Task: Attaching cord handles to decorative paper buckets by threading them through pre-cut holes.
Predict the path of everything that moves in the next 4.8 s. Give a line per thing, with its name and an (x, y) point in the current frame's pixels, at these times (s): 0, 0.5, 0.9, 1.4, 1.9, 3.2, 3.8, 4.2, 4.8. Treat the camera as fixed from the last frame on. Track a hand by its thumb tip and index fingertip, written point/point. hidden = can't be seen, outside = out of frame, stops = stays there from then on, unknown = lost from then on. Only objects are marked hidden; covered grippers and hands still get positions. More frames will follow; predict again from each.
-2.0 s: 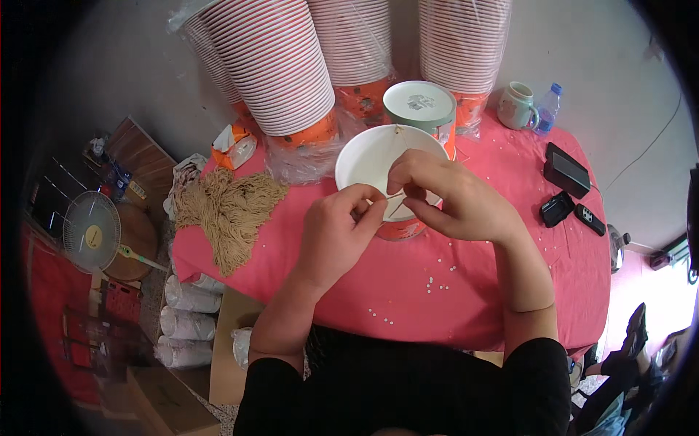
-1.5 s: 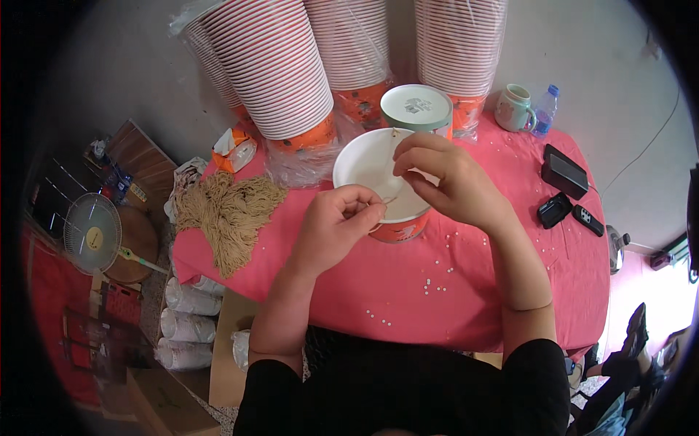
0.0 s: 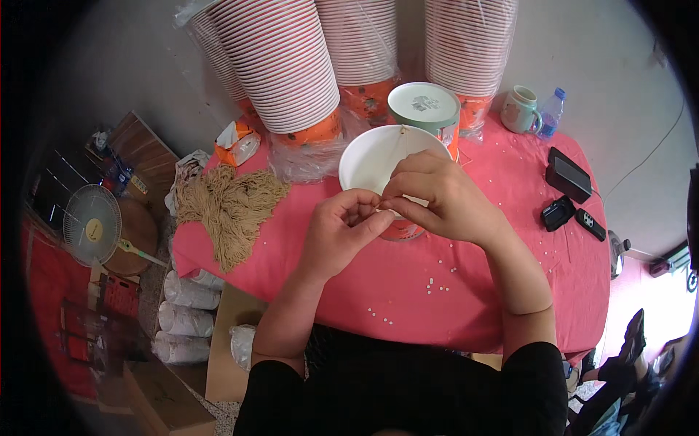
tan twine cord: (384, 206) (383, 209) (386, 207) (379, 207) (382, 206) (385, 198) (396, 188) (397, 188) (391, 190)
left hand: (387, 214)/(386, 208) (381, 214)/(377, 211) (381, 212)/(378, 207) (369, 205)/(370, 202) (361, 204)/(367, 205) (367, 214)/(366, 215) (386, 197)/(388, 192) (384, 203)/(389, 196) (374, 199)/(380, 193)
right hand: (396, 205)/(395, 200) (393, 206)/(394, 205) (391, 205)/(398, 213) (386, 214)/(397, 204) (385, 212)/(384, 206) (405, 190)/(404, 181) stops

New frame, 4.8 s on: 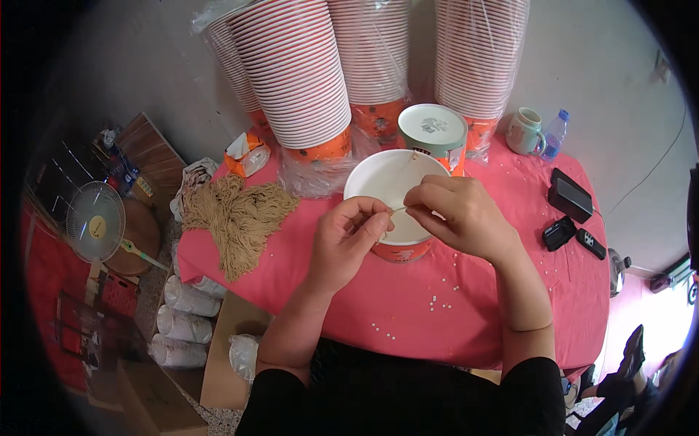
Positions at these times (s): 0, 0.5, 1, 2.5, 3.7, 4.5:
orange Halloween paper bucket: (400, 204) (407, 210) (412, 209) (372, 196) (427, 148) (428, 144)
tan twine cord: (399, 209) (406, 209) (423, 193) hidden (459, 199) (459, 199)
left hand: (383, 218)/(389, 212) (376, 240)/(374, 235) (371, 242)/(372, 234) (319, 184)/(329, 178) unknown
right hand: (416, 213)/(417, 204) (439, 192)/(440, 185) (472, 158)/(473, 151) (448, 189)/(455, 173) (464, 117)/(476, 139) (469, 120)/(481, 132)

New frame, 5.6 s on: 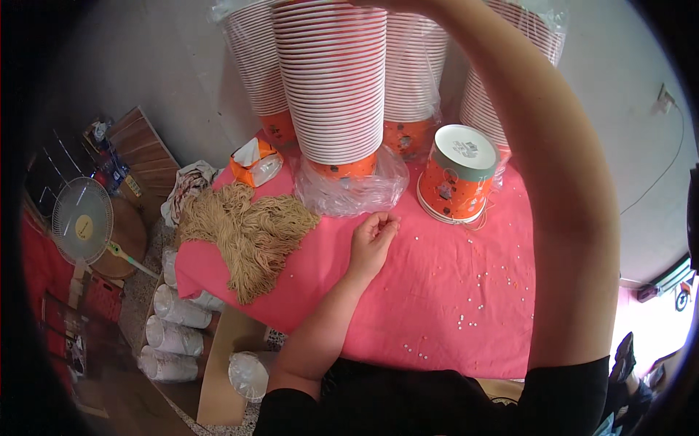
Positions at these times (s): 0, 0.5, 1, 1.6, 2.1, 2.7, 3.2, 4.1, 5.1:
orange Halloween paper bucket: (329, 4) (366, 103) (408, 246) (416, 239) (426, 247) (444, 257) (458, 293) (434, 226) (430, 221)
left hand: (395, 224)/(398, 220) (395, 218)/(397, 214) (333, 211)/(348, 196) (356, 220)/(386, 207) (369, 262)/(372, 209) (395, 302)/(404, 217) (415, 282)/(432, 242) (423, 268)/(389, 195) (424, 267)/(394, 198)
right hand: outside outside (479, 192)/(475, 188) (482, 213)/(476, 203) (487, 271)/(484, 258) (475, 222)/(467, 212) (463, 249)/(452, 247) (459, 232)/(450, 226) (443, 246)/(439, 231)

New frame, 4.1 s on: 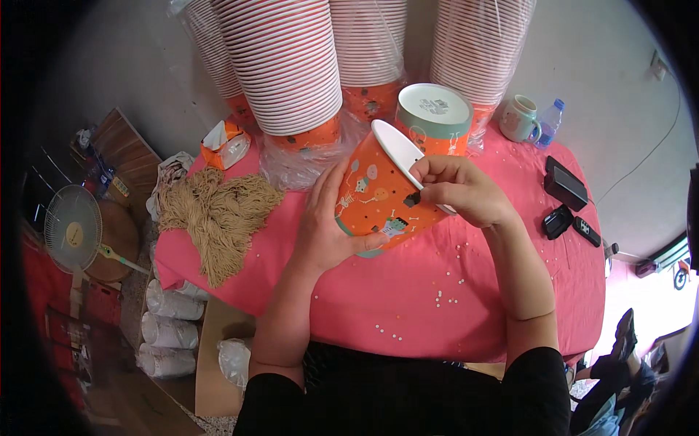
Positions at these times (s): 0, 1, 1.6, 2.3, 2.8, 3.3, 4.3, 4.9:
orange Halloween paper bucket: (393, 191) (389, 185) (398, 194) (406, 197) (404, 205) stops
tan twine cord: hidden hidden hidden hidden hidden hidden (248, 202) (296, 254)
left hand: (387, 239)/(343, 161) (390, 238)/(347, 163) (385, 234)/(350, 165) (369, 224)/(360, 171) (263, 199)/(262, 191) (253, 216)/(252, 213) (258, 191)/(254, 189) (370, 276)/(365, 274)
right hand: (421, 195)/(410, 189) (405, 212)/(399, 196) (436, 223)/(428, 206) (450, 215)/(449, 198) (406, 259)/(404, 247) (403, 262)/(402, 247) stops

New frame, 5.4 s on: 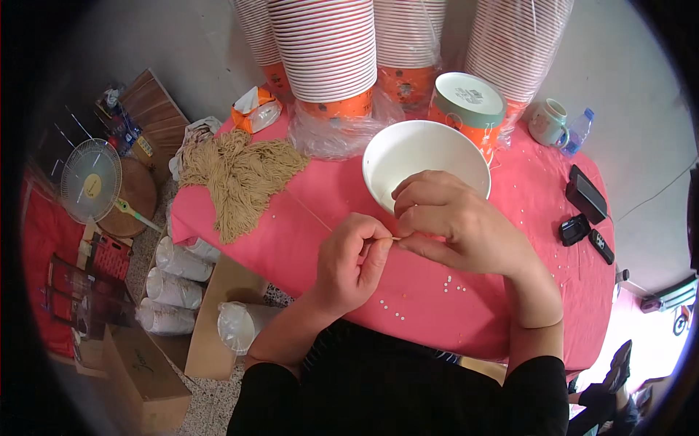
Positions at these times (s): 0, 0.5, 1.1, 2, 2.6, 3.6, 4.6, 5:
orange Halloween paper bucket: (425, 178) (425, 178) (415, 190) (406, 212) (410, 208) (428, 198) (437, 192) (461, 189)
tan twine cord: (382, 239) (332, 232) (326, 226) (347, 191) (364, 212) (345, 238) (395, 215) (420, 204)
left hand: (385, 237)/(381, 233) (377, 237)/(372, 236) (373, 235)/(367, 233) (344, 189)/(346, 185) (361, 214)/(362, 208) (383, 238)/(378, 235) (387, 236)/(385, 223) (344, 228)/(344, 213)
right hand: (410, 246)/(412, 231) (429, 236)/(417, 204) (448, 216)/(435, 204) (480, 234)/(468, 227) (468, 204)/(461, 182) (420, 242)/(420, 223) (439, 196)/(437, 188) (498, 147)/(499, 144)

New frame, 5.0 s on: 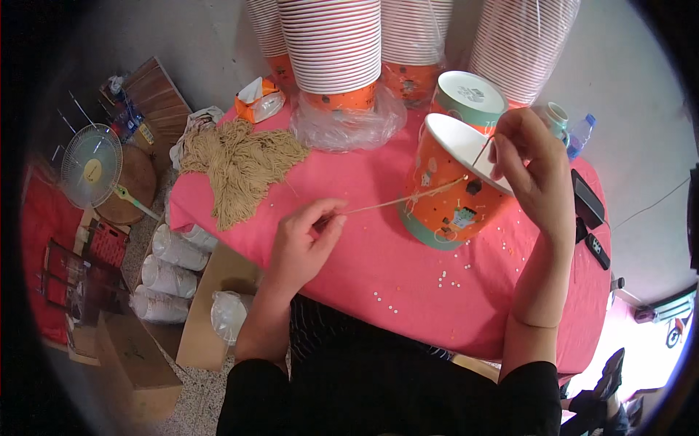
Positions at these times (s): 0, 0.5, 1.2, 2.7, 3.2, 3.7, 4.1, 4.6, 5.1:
orange Halloween paper bucket: (455, 182) (448, 208) (409, 173) (419, 179) stops
tan twine cord: (415, 195) (481, 235) (479, 179) (413, 212) (408, 199) (412, 176) (399, 181) (416, 220) (413, 227)
left hand: (339, 217)/(339, 203) (418, 272)/(418, 209) (354, 167)/(350, 166) (350, 178)/(355, 174) (361, 176)/(365, 174) (394, 198)/(395, 196) (379, 181)/(383, 182) (382, 189)/(386, 183) (379, 194)/(384, 192)
right hand: (494, 141)/(494, 138) (517, 128)/(507, 132) (604, 107)/(594, 102) (462, 206)/(463, 204) (451, 200)/(450, 196) (430, 164)/(431, 159) (421, 185)/(419, 172) (424, 179)/(431, 169) (417, 187)/(422, 179)

